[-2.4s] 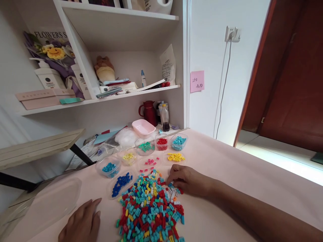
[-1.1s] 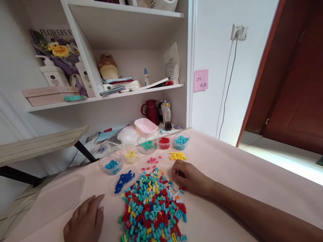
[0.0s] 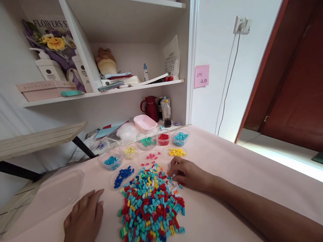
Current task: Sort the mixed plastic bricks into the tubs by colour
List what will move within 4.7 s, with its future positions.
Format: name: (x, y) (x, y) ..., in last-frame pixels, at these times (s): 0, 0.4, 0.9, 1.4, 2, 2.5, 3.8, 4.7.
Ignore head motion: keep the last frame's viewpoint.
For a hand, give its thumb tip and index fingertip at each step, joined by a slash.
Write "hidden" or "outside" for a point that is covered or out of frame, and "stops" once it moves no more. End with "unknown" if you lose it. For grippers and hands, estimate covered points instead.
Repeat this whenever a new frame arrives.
blue plastic brick: hidden hidden hidden (172, 176) (170, 178) (171, 177) (120, 154) hidden
left hand: (97, 200)/(102, 192) (96, 199)/(102, 192) (96, 200)/(101, 192) (95, 201)/(101, 192) (95, 200)/(101, 191) (95, 205)/(102, 193) (92, 210)/(102, 194) (94, 201)/(102, 192)
right hand: (175, 179)/(170, 178) (175, 175)/(167, 172) (175, 178)/(166, 178) (176, 179)/(170, 177) (174, 181)/(168, 176) (173, 179)/(169, 178) (118, 158)/(120, 155) (168, 158)/(164, 161)

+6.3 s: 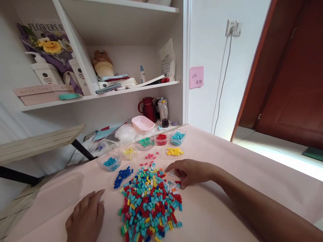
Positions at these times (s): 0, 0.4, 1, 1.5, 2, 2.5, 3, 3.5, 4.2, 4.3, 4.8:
light blue plastic brick: hidden hidden hidden (172, 177) (176, 175) (172, 171) hidden hidden hidden hidden hidden
right hand: (183, 189)/(167, 174) (175, 178)/(171, 175) (178, 188)/(174, 184) (175, 184)/(173, 178) (181, 178)/(178, 177) (174, 173)/(171, 172) (189, 133)/(186, 130) (187, 137)/(183, 137) (175, 181)/(167, 180) (176, 182)/(170, 181) (175, 183)/(166, 178)

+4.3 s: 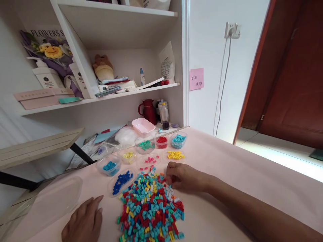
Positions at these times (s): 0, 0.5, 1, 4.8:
right hand: (177, 187)/(171, 186) (176, 189)/(167, 183) (173, 185)/(169, 185) (171, 167)/(167, 170)

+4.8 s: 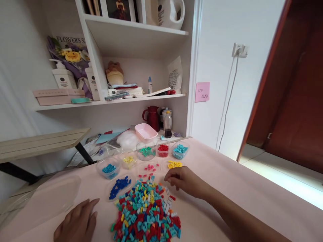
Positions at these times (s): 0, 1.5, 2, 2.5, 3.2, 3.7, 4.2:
right hand: (170, 178)/(166, 180) (162, 175)/(157, 178) (159, 169)/(156, 177) (161, 168)/(158, 179) (158, 170)/(159, 178) (168, 181)/(161, 181) (170, 183)/(162, 185)

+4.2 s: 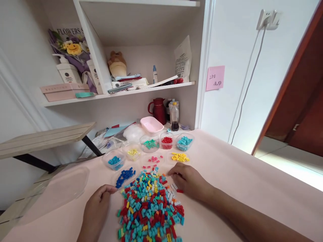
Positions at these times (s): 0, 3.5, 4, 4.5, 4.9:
right hand: (177, 177)/(168, 178) (234, 147)/(229, 146) (225, 136)/(219, 134) (200, 127)/(196, 126) (180, 167)/(177, 168)

